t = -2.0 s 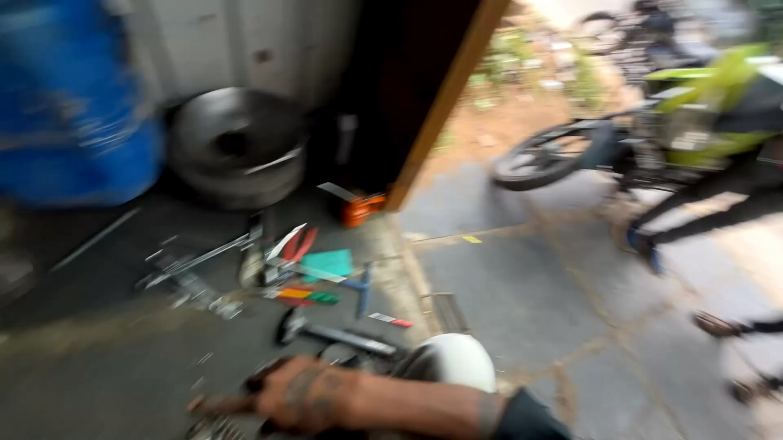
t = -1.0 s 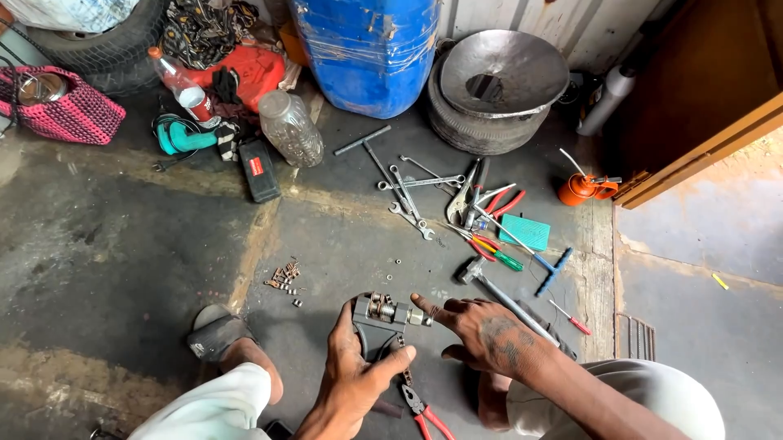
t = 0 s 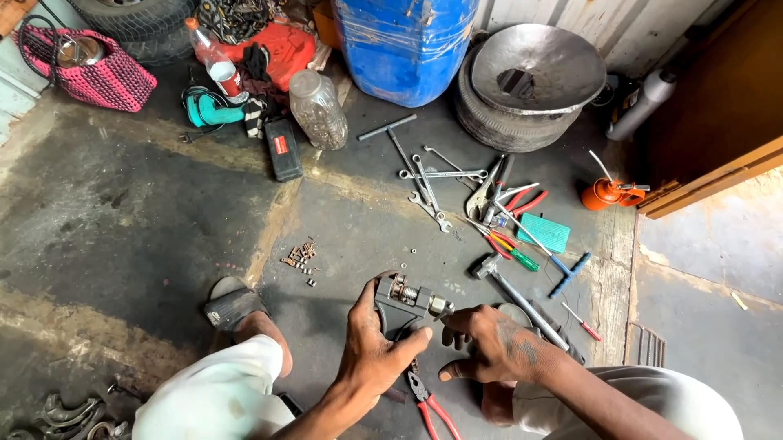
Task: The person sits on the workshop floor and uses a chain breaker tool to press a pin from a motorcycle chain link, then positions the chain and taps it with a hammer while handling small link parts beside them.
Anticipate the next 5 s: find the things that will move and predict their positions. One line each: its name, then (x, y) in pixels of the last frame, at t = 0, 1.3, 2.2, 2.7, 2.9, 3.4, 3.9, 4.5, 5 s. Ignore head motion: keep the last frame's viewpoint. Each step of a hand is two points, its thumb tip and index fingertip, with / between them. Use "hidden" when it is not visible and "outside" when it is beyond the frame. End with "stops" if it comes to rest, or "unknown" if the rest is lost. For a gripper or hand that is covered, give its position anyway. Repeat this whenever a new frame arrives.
metal chain breaker tool: (404, 299) (418, 300) (427, 312) (425, 310) (424, 308) (415, 303) (411, 295) (402, 287) (407, 289)
short piece of motorcycle chain: (412, 367) hidden hidden hidden hidden hidden (415, 360) (416, 345) (417, 351)
left hand: (425, 333)/(408, 282) (422, 304)/(411, 294) (454, 347)/(414, 292) (449, 353)/(414, 294) (447, 353)/(412, 294) (440, 348)/(408, 288) (426, 330)/(399, 276) (396, 304)/(397, 284) (399, 303)/(399, 277)
right hand: (445, 383)/(446, 327) (436, 338)/(442, 319) (462, 277)/(483, 239) (464, 273)/(481, 242) (462, 279)/(477, 243) (447, 313)/(461, 256) (445, 319)/(453, 259) (435, 346)/(443, 273) (433, 343)/(451, 266)

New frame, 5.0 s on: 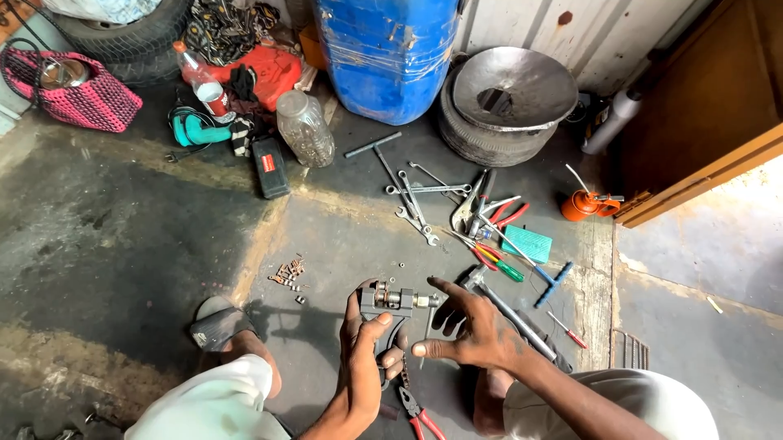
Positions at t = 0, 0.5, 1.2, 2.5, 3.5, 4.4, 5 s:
metal chain breaker tool: (391, 302) (398, 312) (406, 318) (398, 307) (401, 308) stops
left hand: (384, 316)/(383, 290) (392, 326)/(391, 292) (401, 321)/(396, 324) (387, 302)/(378, 315) (384, 295)/(391, 335) (371, 298)/(386, 327) (382, 303)/(389, 329)
right hand: (419, 356)/(435, 279) (423, 332)/(446, 264) (434, 295)/(465, 247) (419, 354)/(435, 276) (421, 366)/(429, 304) (419, 342)/(431, 281) (440, 312)/(454, 255)

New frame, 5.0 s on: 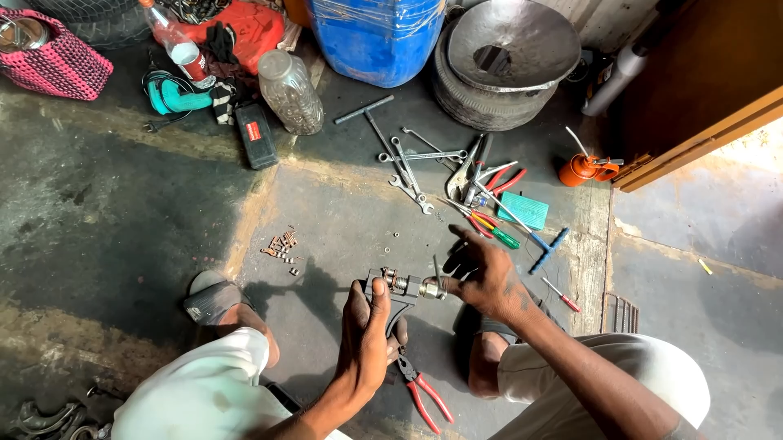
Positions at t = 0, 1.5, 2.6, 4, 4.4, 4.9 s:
metal chain breaker tool: (401, 287) (394, 286) (379, 274) (391, 285) (382, 280) (376, 278)
short piece of motorcycle chain: hidden (396, 346) (391, 330) (387, 350) (383, 350) (378, 357)
left hand: (377, 279)/(385, 305) (377, 273)/(381, 303) (340, 263)/(367, 291) (369, 277)/(374, 303) (357, 272)/(367, 299) (350, 272)/(362, 298)
right hand: (437, 286)/(451, 228) (451, 264)/(446, 247) (454, 289)/(406, 321) (489, 238)/(440, 234) (498, 258)/(427, 241) (481, 290)/(408, 307)

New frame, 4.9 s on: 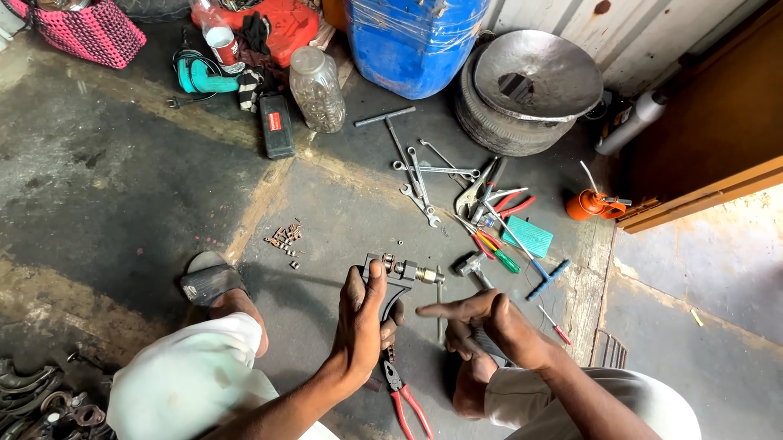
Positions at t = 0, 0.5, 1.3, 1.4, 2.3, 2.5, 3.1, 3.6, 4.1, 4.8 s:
left hand: (376, 262)/(380, 290) (375, 262)/(380, 290) (385, 271)/(383, 296) (387, 270)/(384, 297) (378, 263)/(381, 288) (374, 262)/(382, 285) (370, 263)/(383, 286) (377, 265)/(388, 286) (391, 272)/(388, 296) (382, 266)/(382, 291)
right hand: (506, 295)/(424, 305) (474, 294)/(415, 326) (487, 258)/(440, 269) (494, 256)/(438, 262) (532, 274)/(436, 278) (504, 285)/(419, 308) (474, 270)/(417, 305) (495, 256)/(437, 269) (543, 239)/(460, 236) (567, 262)/(456, 262)

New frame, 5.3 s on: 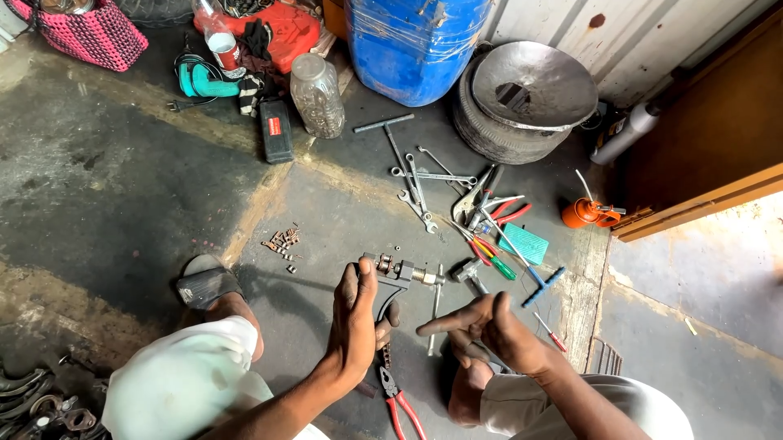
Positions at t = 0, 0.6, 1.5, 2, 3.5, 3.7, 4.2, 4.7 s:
left hand: (366, 260)/(378, 286) (378, 271)/(378, 288) (393, 276)/(395, 286) (401, 281)/(400, 284) (384, 274)/(382, 277) (383, 273)/(381, 279) (380, 271)/(379, 275) (387, 274)/(386, 280)
right hand: (514, 293)/(424, 328) (475, 278)/(415, 314) (520, 257)/(446, 267) (539, 261)/(452, 251) (516, 306)/(419, 327) (504, 305)/(416, 333) (478, 293)/(408, 338) (481, 274)/(418, 293)

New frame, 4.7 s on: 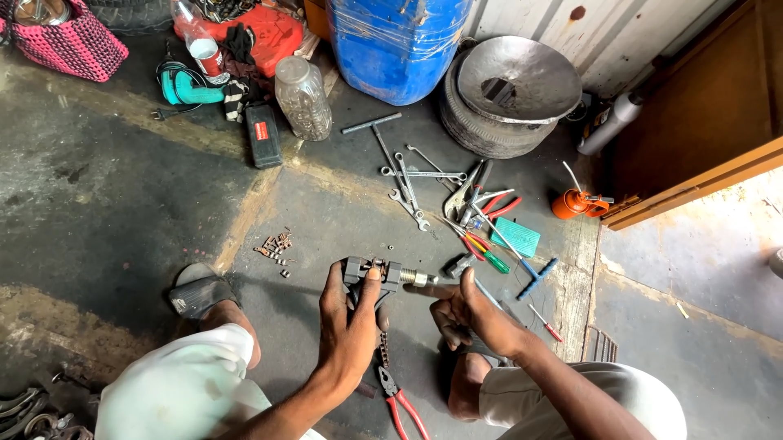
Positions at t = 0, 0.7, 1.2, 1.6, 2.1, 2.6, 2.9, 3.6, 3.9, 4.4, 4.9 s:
short piece of motorcycle chain: (384, 343) (387, 347) (386, 343) (386, 340) (386, 339) (388, 336) (388, 338) (388, 347) (387, 347) (390, 333) (391, 329)
right hand: (470, 268)/(409, 289) (538, 249)/(448, 242) (545, 272)/(440, 265) (533, 285)/(427, 290) (498, 293)/(413, 316) (475, 274)/(404, 309) (476, 264)/(410, 294) (516, 246)/(436, 246) (536, 256)/(443, 240) (532, 281)/(428, 282) (487, 307)/(408, 329)

